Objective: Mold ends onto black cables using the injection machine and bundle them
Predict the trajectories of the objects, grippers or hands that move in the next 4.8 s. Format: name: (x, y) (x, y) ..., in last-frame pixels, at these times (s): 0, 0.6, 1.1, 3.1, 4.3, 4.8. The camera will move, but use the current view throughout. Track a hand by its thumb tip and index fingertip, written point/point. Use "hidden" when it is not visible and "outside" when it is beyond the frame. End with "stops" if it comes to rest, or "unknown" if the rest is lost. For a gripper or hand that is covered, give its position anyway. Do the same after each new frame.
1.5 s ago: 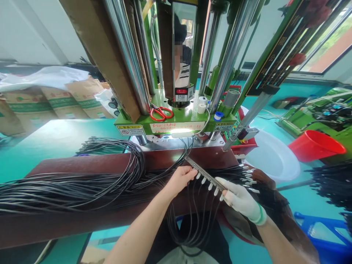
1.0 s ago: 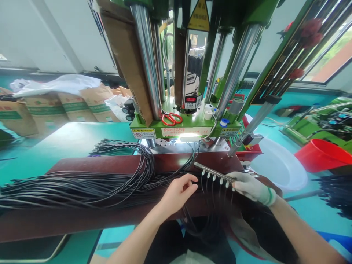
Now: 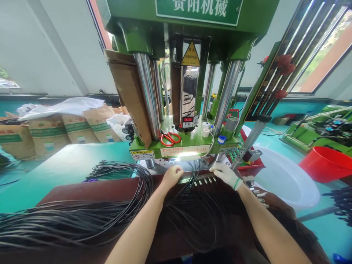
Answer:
small bunch of black cables: (190, 180) (190, 180) (190, 180) (190, 180) (191, 169) (201, 182)
left hand: (182, 170)/(183, 173) (182, 174)/(183, 176) (182, 174)/(183, 176) (183, 172)/(184, 173) (188, 152)/(186, 153) (202, 163)/(205, 166)
right hand: (215, 171)/(210, 171) (215, 172)/(210, 172) (215, 172)/(211, 172) (241, 180)/(239, 170) unknown

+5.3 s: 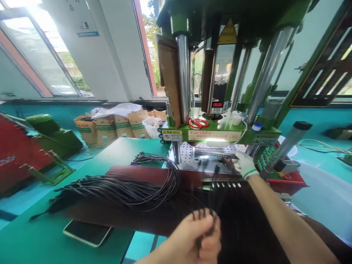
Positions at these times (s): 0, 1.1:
slotted metal jig bar: (219, 156) (210, 169)
small bunch of black cables: (234, 205) (225, 211)
small bunch of black cables: (212, 213) (165, 166)
left hand: (211, 217)/(214, 227) (153, 151)/(152, 160)
right hand: (235, 153)/(234, 153) (242, 182)/(234, 178)

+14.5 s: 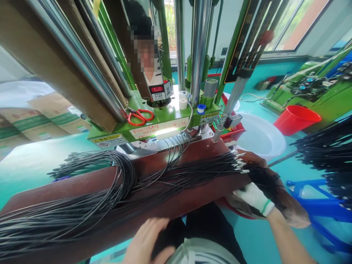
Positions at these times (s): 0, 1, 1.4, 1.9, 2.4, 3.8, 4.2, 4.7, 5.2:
small bunch of black cables: hidden (200, 164) (194, 167) (210, 214) (212, 205) (189, 194) (194, 200) (206, 196) (205, 194)
left hand: (175, 237)/(175, 211) (192, 159)/(191, 161) (190, 170)/(190, 172) (208, 240)/(208, 224) (217, 197)/(217, 205) (192, 174)/(190, 178) (202, 178)/(195, 183) (220, 176)/(211, 180) (218, 177)/(210, 181)
right hand: (235, 187)/(235, 172) (241, 206)/(235, 204) (226, 183)/(212, 163) (209, 210)/(194, 210) (213, 168)/(198, 166) (199, 148)/(193, 142) (220, 174)/(219, 173) (224, 168)/(219, 174) (220, 170)/(213, 173)

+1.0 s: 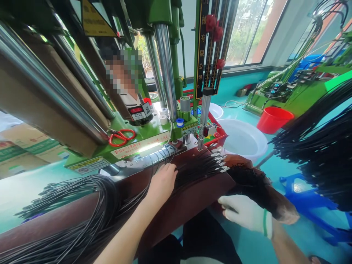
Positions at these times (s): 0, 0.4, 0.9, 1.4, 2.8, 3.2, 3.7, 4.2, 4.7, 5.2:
small bunch of black cables: (184, 175) (177, 178) (193, 225) (193, 215) (174, 208) (178, 213) (191, 206) (190, 205) (188, 208) (187, 210)
left hand: (175, 171)/(175, 173) (172, 183)/(173, 184) (195, 254)/(195, 237) (199, 205)/(201, 214) (175, 186)/(175, 191) (185, 189)/(180, 195) (202, 183)/(195, 189) (201, 185)/(194, 190) (194, 182)/(189, 188) (194, 183)/(190, 190)
right hand: (226, 210)/(222, 209) (202, 189)/(192, 172) (187, 220)/(174, 223) (189, 177)/(177, 177) (184, 158)/(179, 153) (204, 182)/(203, 181) (205, 175)/(203, 182) (202, 178)/(197, 181) (202, 178)/(196, 171) (199, 182)/(193, 173)

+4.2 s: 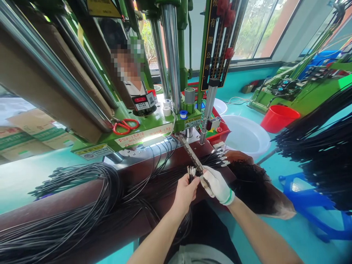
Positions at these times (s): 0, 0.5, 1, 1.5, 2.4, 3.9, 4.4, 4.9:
slotted metal jig bar: (194, 157) (194, 158) (189, 160) (189, 160) (190, 160) (188, 165) (183, 167) (186, 167)
small bunch of black cables: (190, 194) (189, 197) (188, 199) (187, 201) (185, 204) (185, 208) stops
left hand: (202, 176)/(195, 181) (195, 173)/(190, 179) (195, 174)/(191, 180) (191, 170)/(187, 178) (177, 166)/(178, 174) (179, 167)/(178, 177) (171, 168)/(176, 174) (169, 167)/(169, 173)
right hand: (203, 169)/(198, 173) (203, 169)/(197, 164) (200, 174)/(194, 165) (201, 171)/(195, 165) (201, 171)/(196, 166) (201, 174)/(195, 168) (199, 177)/(193, 170) (201, 175)/(195, 168)

